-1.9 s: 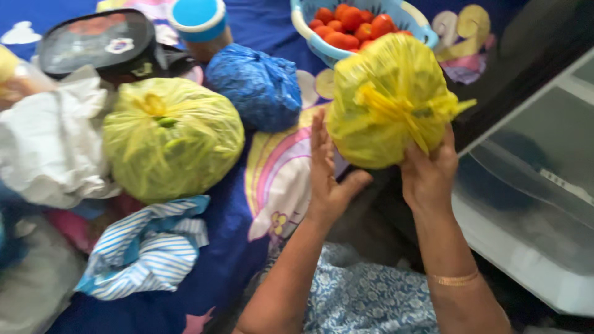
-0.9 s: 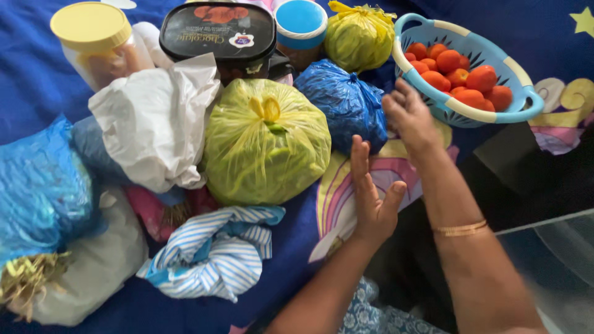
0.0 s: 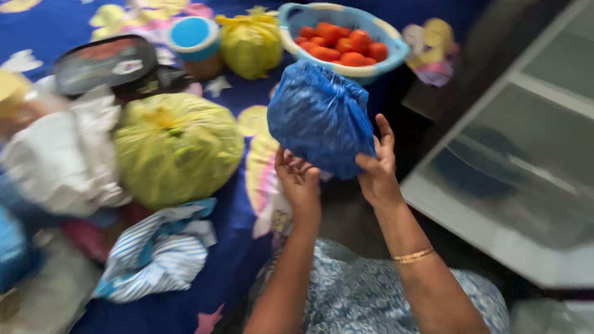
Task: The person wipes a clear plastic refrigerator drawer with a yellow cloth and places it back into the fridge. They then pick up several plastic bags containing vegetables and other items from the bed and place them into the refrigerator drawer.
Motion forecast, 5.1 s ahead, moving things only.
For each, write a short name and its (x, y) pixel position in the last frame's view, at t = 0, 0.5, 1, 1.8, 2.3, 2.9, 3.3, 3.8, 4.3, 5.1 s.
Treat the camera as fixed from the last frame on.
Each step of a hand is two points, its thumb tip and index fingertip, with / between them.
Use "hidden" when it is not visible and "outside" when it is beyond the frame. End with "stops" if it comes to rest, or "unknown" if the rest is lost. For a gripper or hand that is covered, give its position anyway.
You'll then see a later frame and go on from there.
dark blue knotted bag: (320, 119) (511, 181) outside outside outside outside stops
left hand: (315, 168)/(284, 146) (479, 182)/(464, 156) (556, 189)/(564, 157) (544, 169)/(548, 150) (543, 169)/(547, 150) (530, 169)/(547, 150) (514, 177)/(531, 140) (496, 180)/(516, 141) (388, 209)/(378, 167) (129, 268)/(40, 265)
right hand: (357, 159)/(379, 115) (505, 241)/(518, 211) outside outside outside (547, 155)/outside (553, 187)/outside (536, 191)/(585, 196) (380, 185)/(390, 163) (120, 221)/(67, 178)

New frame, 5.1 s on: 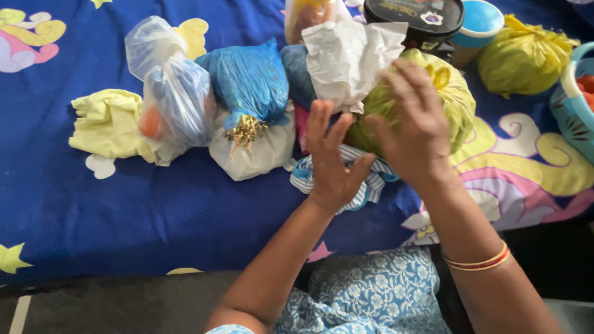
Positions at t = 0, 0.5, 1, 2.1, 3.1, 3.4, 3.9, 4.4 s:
large yellow bag of green vegetables: (427, 102) (427, 102) (409, 130) (540, 137) outside outside outside outside
left hand: (368, 152)/(342, 113) (349, 153)/(314, 111) (365, 153)/(346, 115) (552, 160)/(534, 123) outside outside outside outside
right hand: (373, 120)/(387, 73) (345, 125)/(339, 82) (428, 123)/(449, 129) outside outside outside outside outside

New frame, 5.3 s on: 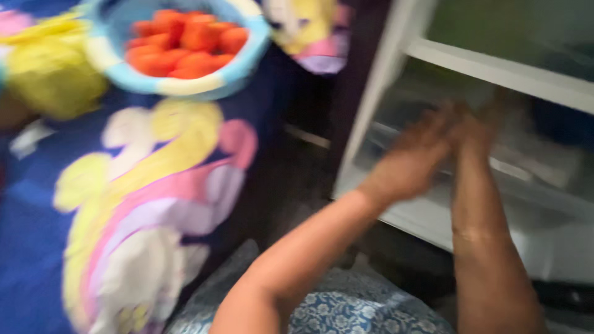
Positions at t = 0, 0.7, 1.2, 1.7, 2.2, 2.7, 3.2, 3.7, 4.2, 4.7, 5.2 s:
bright blue bag of herbs: hidden outside outside outside outside outside outside outside (59, 212) stops
right hand: (455, 100)/(499, 82) outside outside outside outside outside outside outside/(5, 247) outside outside outside

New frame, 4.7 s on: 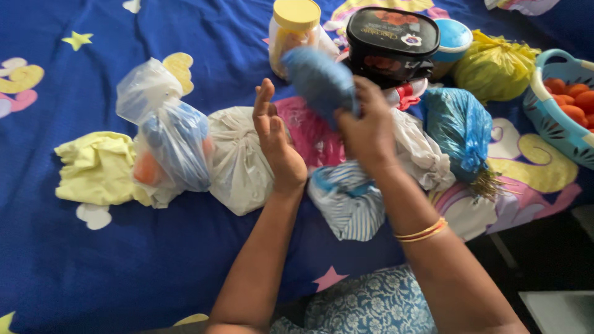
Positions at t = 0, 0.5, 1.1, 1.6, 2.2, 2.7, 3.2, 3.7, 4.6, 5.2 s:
grey-blue bag of herbs: (320, 83) (450, 63) (487, 93) (451, 108) stops
blue and white striped cloth: (345, 202) (401, 192) (366, 133) (358, 128) stops
round white knotted bag: (241, 160) (241, 160) (241, 160) (241, 160) (241, 160) (246, 135) (512, 118) outside outside outside
left hand: (275, 118)/(268, 86) (380, 225)/(392, 152) (393, 178)/(392, 137) (318, 118)/(319, 107) (346, 187)/(345, 142) (342, 199)/(316, 161) (360, 173)/(317, 97) outside outside outside
right hand: (342, 111)/(354, 76) (445, 106)/(480, 90) (480, 138)/(495, 112) (341, 166)/(339, 145) (300, 140)/(301, 128) (279, 119)/(283, 100) (542, 92)/(533, 73) outside outside outside

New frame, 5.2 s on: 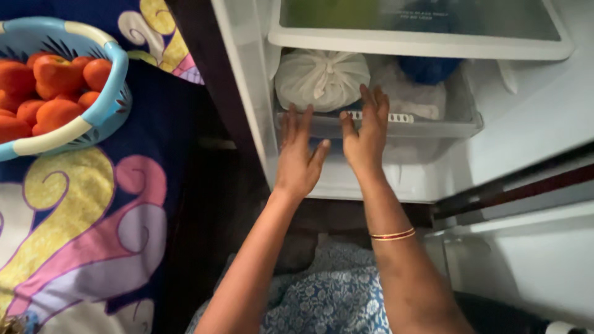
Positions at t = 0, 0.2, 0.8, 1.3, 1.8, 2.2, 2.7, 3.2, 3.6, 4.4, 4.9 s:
clear bag with carrots and blue packet: hidden hidden hidden hidden hidden hidden hidden hidden hidden (342, 234) (340, 246)
left hand: (327, 144)/(306, 108) (330, 124)/(301, 89) (310, 134)/(291, 98) outside unknown
right hand: (344, 115)/(361, 90) (338, 117)/(347, 87) (321, 124)/(336, 92) (276, 183)/(290, 155) outside outside unknown

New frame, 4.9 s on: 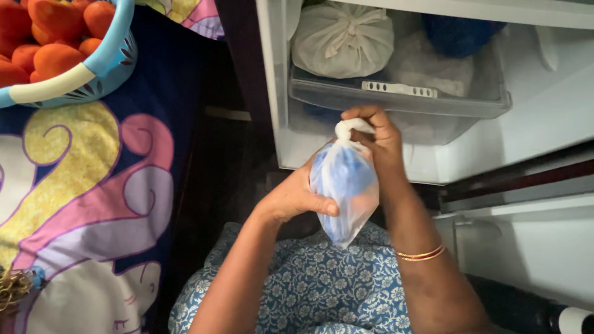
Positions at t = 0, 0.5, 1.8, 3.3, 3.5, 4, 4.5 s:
round white knotted bag: (343, 40) (343, 40) (343, 40) (343, 40) (320, 47) (316, 48) (316, 49)
clear bag with carrots and blue packet: (344, 188) (335, 172) (325, 129) (394, 33) hidden hidden hidden
left hand: (338, 211)/(340, 143) (338, 191)/(316, 159) (309, 167)/(288, 128) (379, 100)/(390, 64) (385, 62)/(393, 33) (386, 60)/(390, 32) (385, 62)/(391, 29)
right hand: (348, 130)/(349, 115) (352, 133)/(352, 121) (327, 149)/(345, 109) (405, 21)/(421, 16) (409, 16)/(414, 17) (408, 9)/(418, 6) (400, 3)/(408, 0)

